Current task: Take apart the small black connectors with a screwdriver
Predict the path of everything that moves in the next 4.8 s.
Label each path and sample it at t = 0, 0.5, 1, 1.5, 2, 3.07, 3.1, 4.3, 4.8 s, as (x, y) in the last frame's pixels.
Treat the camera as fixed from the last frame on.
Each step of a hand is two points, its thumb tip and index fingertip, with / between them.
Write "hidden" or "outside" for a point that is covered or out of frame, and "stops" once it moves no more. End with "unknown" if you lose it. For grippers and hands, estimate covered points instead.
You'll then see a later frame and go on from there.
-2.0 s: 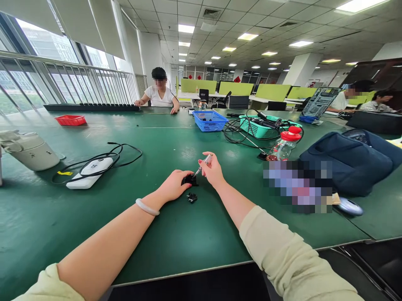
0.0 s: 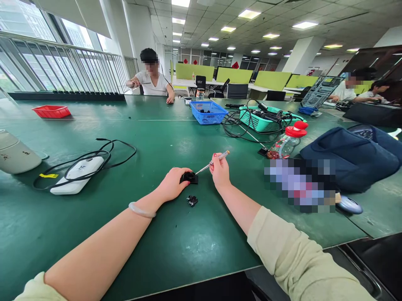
silver screwdriver: (212, 163) (209, 164) (206, 166) (206, 166) (206, 168) (207, 166) (209, 166) (214, 169) (209, 170)
small black connector: (190, 177) (189, 177) (187, 177) (188, 179) (188, 180) (191, 178) (191, 177) (193, 189) (165, 194)
left hand: (188, 181)/(192, 173) (186, 181)/(192, 174) (187, 181)/(191, 173) (187, 183)/(191, 172) (186, 183)/(191, 173) (185, 178)/(193, 172) (185, 177)/(192, 170) (195, 194)/(200, 187) (162, 198)/(170, 188)

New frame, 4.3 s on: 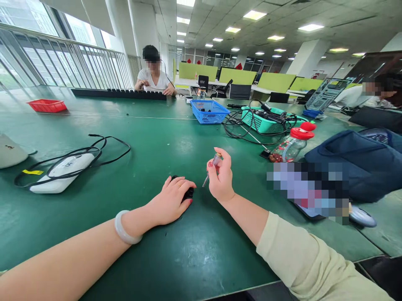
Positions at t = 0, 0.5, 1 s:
small black connector: (187, 192) (156, 197) (69, 200)
left hand: (189, 198)/(195, 190) (153, 201)/(162, 191) (72, 200)/(76, 188)

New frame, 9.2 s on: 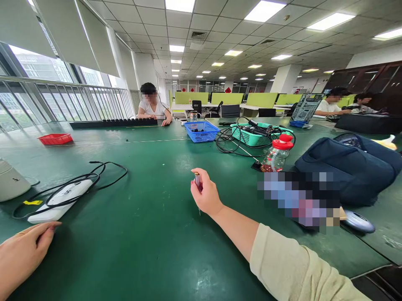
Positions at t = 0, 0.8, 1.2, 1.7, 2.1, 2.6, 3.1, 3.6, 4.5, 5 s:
small black connector: hidden hidden hidden (99, 225) (178, 202) (176, 204) (176, 204) (179, 207) (179, 205) (179, 204)
right hand: (194, 182)/(192, 172) (193, 183)/(191, 172) (194, 183)/(191, 172) (194, 180)/(195, 170) (191, 182)/(198, 180) (197, 174)/(200, 191) (188, 184)/(192, 199) (193, 180)/(196, 198) (193, 177)/(196, 191) (190, 182)/(189, 188)

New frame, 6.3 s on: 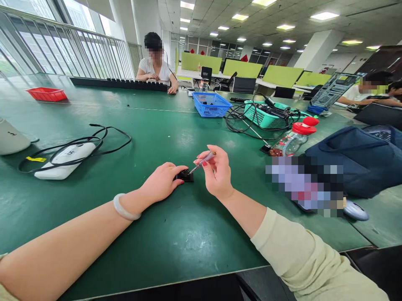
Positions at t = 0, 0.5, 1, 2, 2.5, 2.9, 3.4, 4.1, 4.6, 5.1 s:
right hand: (206, 161)/(207, 148) (208, 160)/(210, 148) (203, 161)/(207, 149) (206, 157)/(214, 152) (206, 156)/(216, 153) (205, 157)/(215, 153) (203, 158)/(213, 154) (201, 161)/(212, 156) (211, 158)/(212, 159) (210, 151)/(219, 152)

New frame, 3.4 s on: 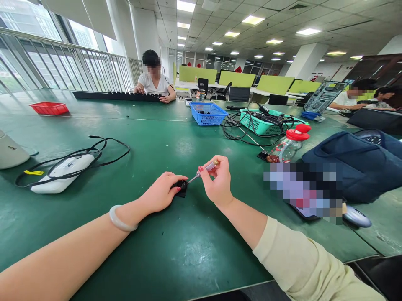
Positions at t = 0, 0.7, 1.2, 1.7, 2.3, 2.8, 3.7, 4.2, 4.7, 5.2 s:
right hand: (201, 168)/(211, 164) (199, 171)/(209, 166) (209, 168)/(209, 169) (208, 161)/(217, 161) (208, 163)/(214, 164) (209, 164)/(214, 164) (208, 164)/(213, 163) (209, 164)/(213, 162) (209, 164)/(213, 162) (206, 167)/(210, 162)

